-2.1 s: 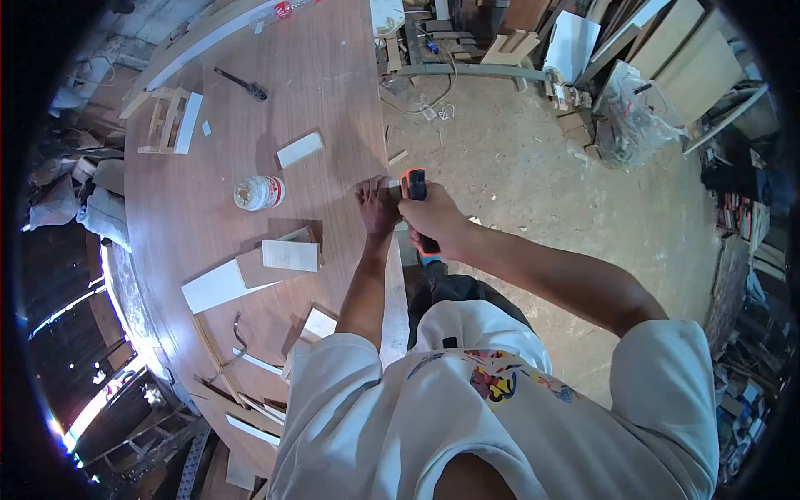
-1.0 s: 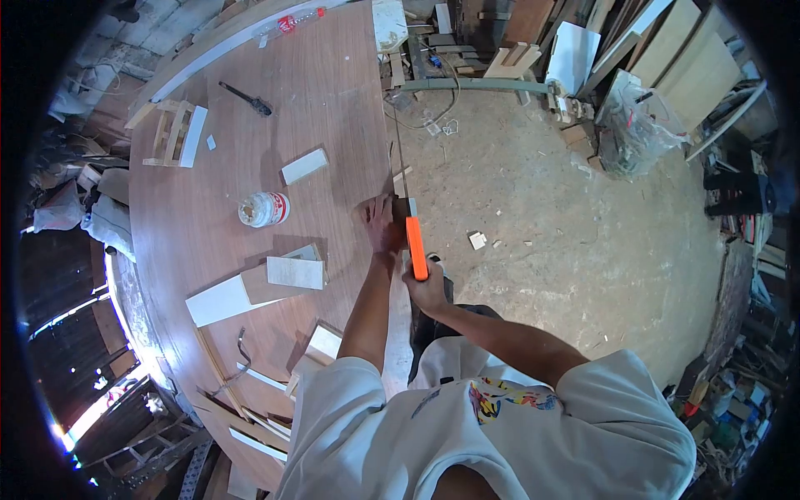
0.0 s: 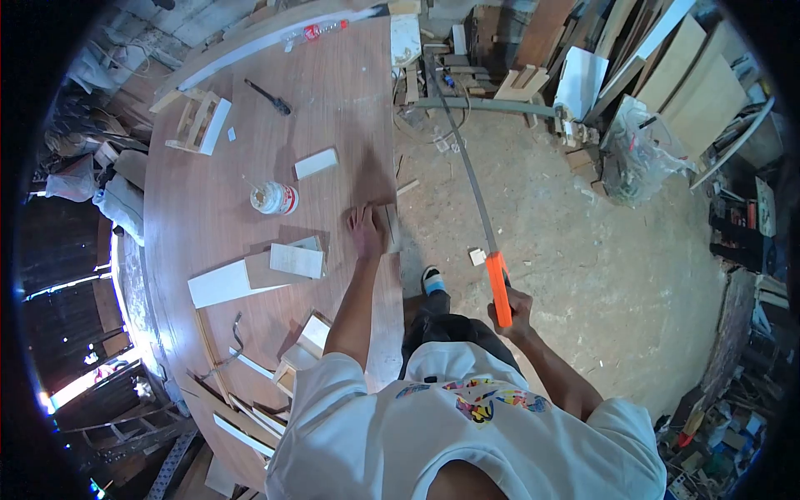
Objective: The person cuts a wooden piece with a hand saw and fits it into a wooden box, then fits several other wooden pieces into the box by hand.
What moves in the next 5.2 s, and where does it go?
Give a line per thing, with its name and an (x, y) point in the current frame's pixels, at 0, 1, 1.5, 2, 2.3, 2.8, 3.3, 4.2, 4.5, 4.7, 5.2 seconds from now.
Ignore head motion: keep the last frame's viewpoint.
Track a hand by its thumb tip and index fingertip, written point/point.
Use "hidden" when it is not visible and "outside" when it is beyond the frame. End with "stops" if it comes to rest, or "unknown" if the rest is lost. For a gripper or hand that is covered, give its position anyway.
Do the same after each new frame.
hand saw with orange and black handle: (491, 245) (490, 209) (501, 224) (493, 222) (487, 220) (490, 176) (478, 183) (454, 204) (445, 212) (434, 232) (395, 284)
small white-faced wooden board with a saw slit: (385, 229) (348, 200) (296, 209) (300, 217) (305, 209) (320, 189) (312, 191) (347, 220) (357, 240) (354, 235) (295, 224)
left hand: (375, 213)/(373, 202) (333, 213)/(345, 196) (274, 270)/(302, 156) (283, 288)/(304, 153) (287, 284)/(309, 148) (298, 275)/(328, 125) (295, 282)/(317, 124) (364, 242)/(325, 204) (373, 259)/(335, 236) (371, 256)/(334, 235) (275, 245)/(290, 220)
right hand: (489, 307)/(500, 311) (498, 243)/(500, 248) (507, 239)/(510, 241) (504, 239)/(509, 241) (492, 227)/(496, 228) (495, 224)/(477, 172) (511, 279)/(492, 225) (490, 279)/(466, 233) (482, 289)/(461, 246) (470, 308)/(447, 265) (433, 348)/(412, 309)

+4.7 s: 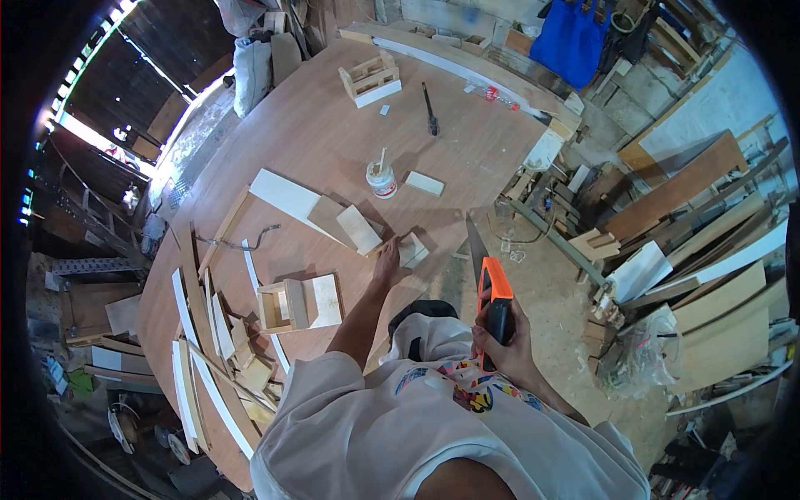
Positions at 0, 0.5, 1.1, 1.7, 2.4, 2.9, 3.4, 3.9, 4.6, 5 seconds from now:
hand saw with orange and black handle: (490, 272) (447, 283) (420, 278) (430, 288) (433, 290) (436, 293) (434, 293) (435, 283) stops
small white-faced wooden board with a saw slit: (410, 250) (394, 207) (330, 198) (342, 204) (334, 205) (343, 208) (362, 228) (379, 248) (385, 252) (385, 253)
left hand: (409, 273)/(398, 238) (372, 206)/(390, 201) (300, 207)/(350, 174) (307, 212)/(360, 179) (302, 212)/(352, 181) (313, 214)/(363, 186) (326, 234)/(386, 206) (343, 249)/(402, 229) (349, 251)/(408, 233) (349, 254)/(410, 237)
right hand: (474, 330)/(482, 296) (434, 338)/(443, 305) (402, 329)/(414, 297) (416, 336)/(426, 307) (416, 337)/(425, 309) (420, 340)/(428, 312) (419, 338)/(428, 310) (416, 318)/(425, 288) (419, 316)/(427, 289) (419, 322)/(426, 297)

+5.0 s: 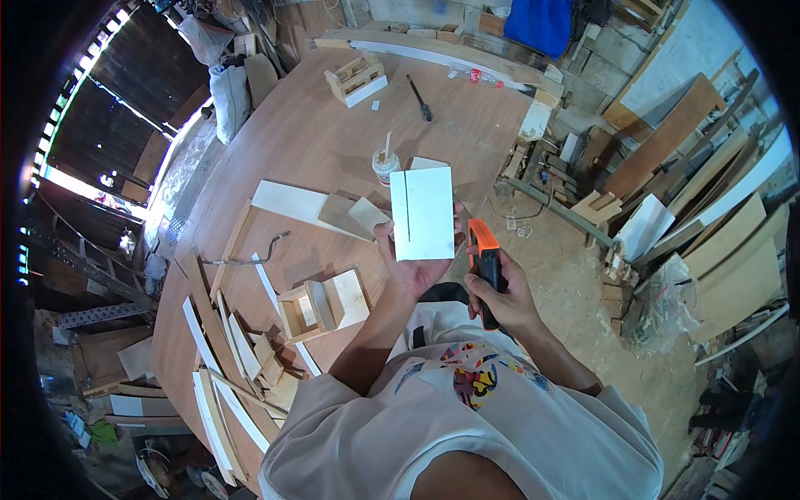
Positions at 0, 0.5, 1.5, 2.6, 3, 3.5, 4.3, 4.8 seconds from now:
hand saw with orange and black handle: (480, 237) (484, 237) (494, 233) stops
small white-faced wooden board with a saw slit: (422, 214) (425, 222) (443, 235) (445, 237) (431, 206) (426, 250) (403, 225) (410, 212)
left hand: (386, 220)/(444, 195) (387, 224)/(445, 201) (405, 240)/(454, 211) (409, 243)/(464, 216) (432, 231)/(425, 202) (427, 273)/(419, 234) (403, 213)/(413, 216) (394, 196)/(399, 193)
right hand: (468, 277)/(469, 252) (471, 270)/(476, 253) (482, 255)/(489, 246) (477, 263)/(484, 255) (488, 261)/(494, 252) (492, 264)/(500, 256) (483, 265)/(491, 254) (484, 269)/(493, 260)

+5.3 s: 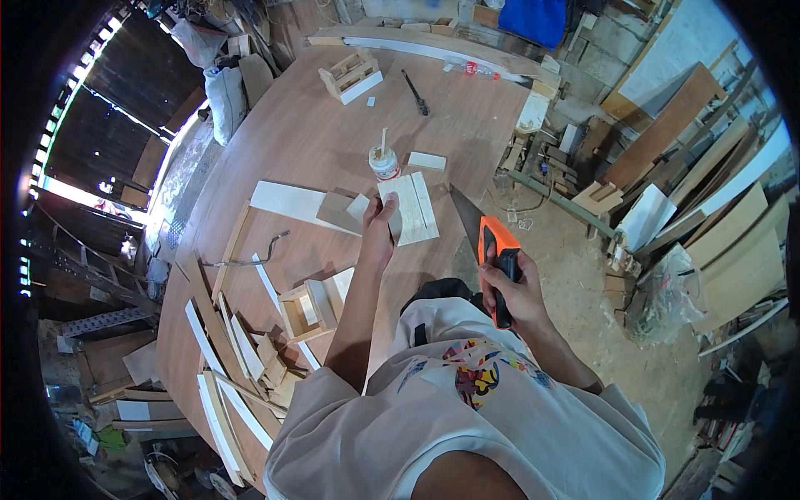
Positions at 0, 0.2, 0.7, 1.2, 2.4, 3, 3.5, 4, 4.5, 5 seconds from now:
hand saw with orange and black handle: (490, 235) (489, 236) (490, 235) (489, 233) (491, 238) (473, 236) (446, 244) (448, 248) (450, 244) (435, 235)
small white-faced wooden board with a saw slit: (408, 210) (408, 211) (410, 211) (427, 216) (434, 220) (410, 201) (395, 173) stops
left hand: (391, 194)/(395, 189) (392, 194)/(396, 189) (393, 195)/(398, 192) (410, 197)/(415, 197) (417, 198)/(423, 195) (391, 185)/(397, 186) (370, 160)/(378, 160) (368, 156)/(379, 156) (364, 156)/(373, 156) (371, 159)/(378, 154)
right hand: (481, 267)/(490, 254) (481, 268)/(489, 255) (481, 269)/(489, 256) (481, 268)/(488, 256) (481, 269)/(489, 257) (464, 310)/(475, 313) (464, 334)/(469, 336) (463, 336)/(464, 326) (465, 324)/(477, 331) (449, 317)/(460, 316)

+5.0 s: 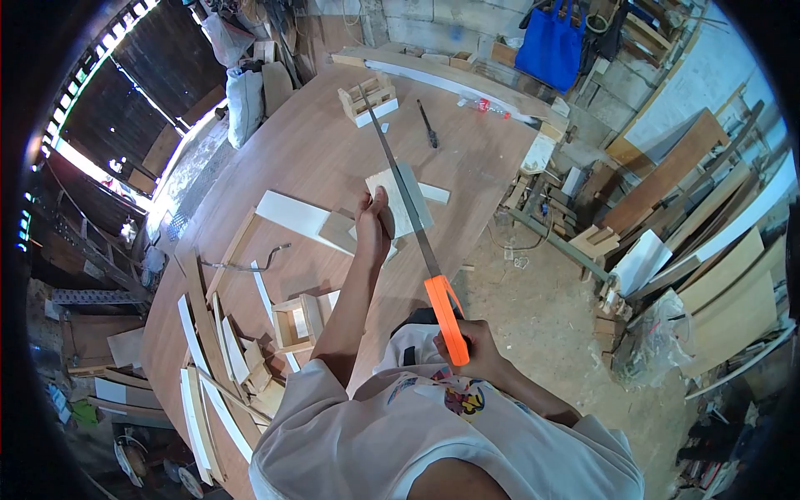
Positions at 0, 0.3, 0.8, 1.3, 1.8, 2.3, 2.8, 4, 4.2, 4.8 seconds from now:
hand saw with orange and black handle: (431, 266) (441, 270) (440, 269) (439, 269) (436, 272) (436, 275) (433, 281) (499, 288) (510, 294) (520, 308)
small white-faced wooden board with a saw slit: (399, 201) (400, 199) (401, 195) (402, 197) (400, 200) (402, 202) (400, 211) (510, 222) (527, 231) (536, 243)
left hand: (379, 187)/(386, 182) (380, 185)/(384, 178) (383, 181)/(387, 176) (385, 182)/(390, 178) (385, 188)/(386, 176) (385, 188)/(389, 181) (385, 197)/(387, 188) (509, 201)/(508, 202) (529, 208)/(527, 212) (539, 221)/(539, 219)
right hand: (436, 344)/(447, 344) (444, 332)/(454, 332) (441, 332)/(451, 331) (442, 338)/(444, 333) (438, 341)/(440, 335) (438, 344)/(440, 338) (433, 349)/(436, 342) (459, 342)/(467, 339) (463, 341)/(472, 342) (467, 353)/(479, 355)

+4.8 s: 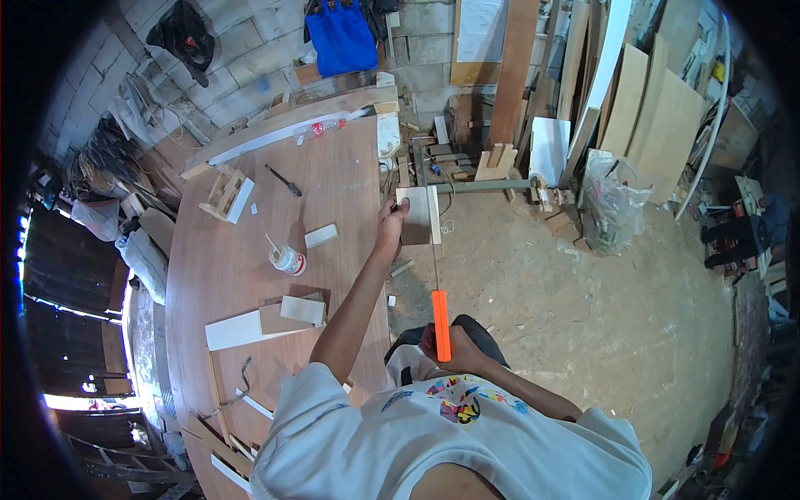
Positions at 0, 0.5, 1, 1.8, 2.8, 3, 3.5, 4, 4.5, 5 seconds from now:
hand saw with orange and black handle: (438, 282) (429, 303) (397, 349) (395, 352) (390, 335) (389, 329) (383, 313) (382, 313) (392, 316) (394, 344)
small white-faced wooden board with a saw slit: (419, 216) (409, 238) (386, 311) (384, 322) (387, 316) stops
left hand: (406, 197)/(408, 194) (397, 218)/(397, 215) (374, 299)/(378, 297) (377, 310)/(373, 308) (389, 316)/(386, 301) (389, 314)/(384, 299) (389, 316)/(383, 302) (387, 314)/(382, 301) (391, 315)/(387, 301) (384, 312)/(382, 295)
right hand: (422, 350)/(434, 345) (418, 368)/(429, 364) (392, 401)/(399, 396) (385, 392)/(391, 387) (377, 359)/(384, 348) (377, 349)/(386, 343) (366, 306)/(372, 312) (369, 310)/(372, 312) (384, 312)/(392, 311) (388, 372)/(390, 363)

